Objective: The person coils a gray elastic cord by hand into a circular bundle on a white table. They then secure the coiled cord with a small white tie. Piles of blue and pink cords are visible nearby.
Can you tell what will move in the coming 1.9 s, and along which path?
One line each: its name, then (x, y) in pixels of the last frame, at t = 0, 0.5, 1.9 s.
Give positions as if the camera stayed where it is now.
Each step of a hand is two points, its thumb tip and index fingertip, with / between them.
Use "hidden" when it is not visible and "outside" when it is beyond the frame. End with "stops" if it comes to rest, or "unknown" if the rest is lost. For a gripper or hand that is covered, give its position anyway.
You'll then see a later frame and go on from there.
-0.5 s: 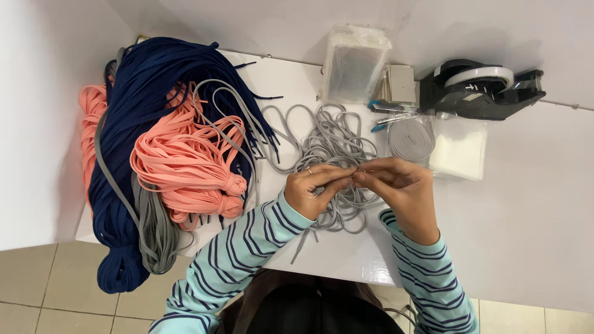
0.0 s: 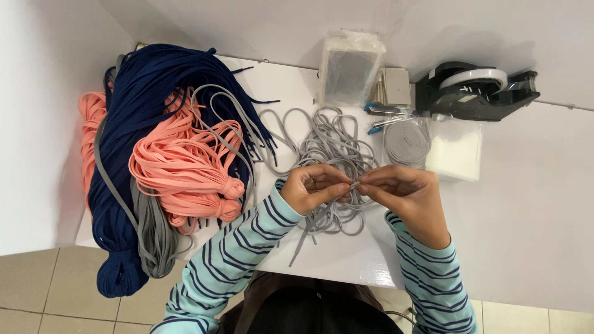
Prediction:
left hand: (347, 188)/(349, 178) (354, 190)/(357, 177) (357, 183)/(359, 168)
right hand: (359, 190)/(363, 180) (376, 183)/(381, 171) (365, 175)/(373, 165)

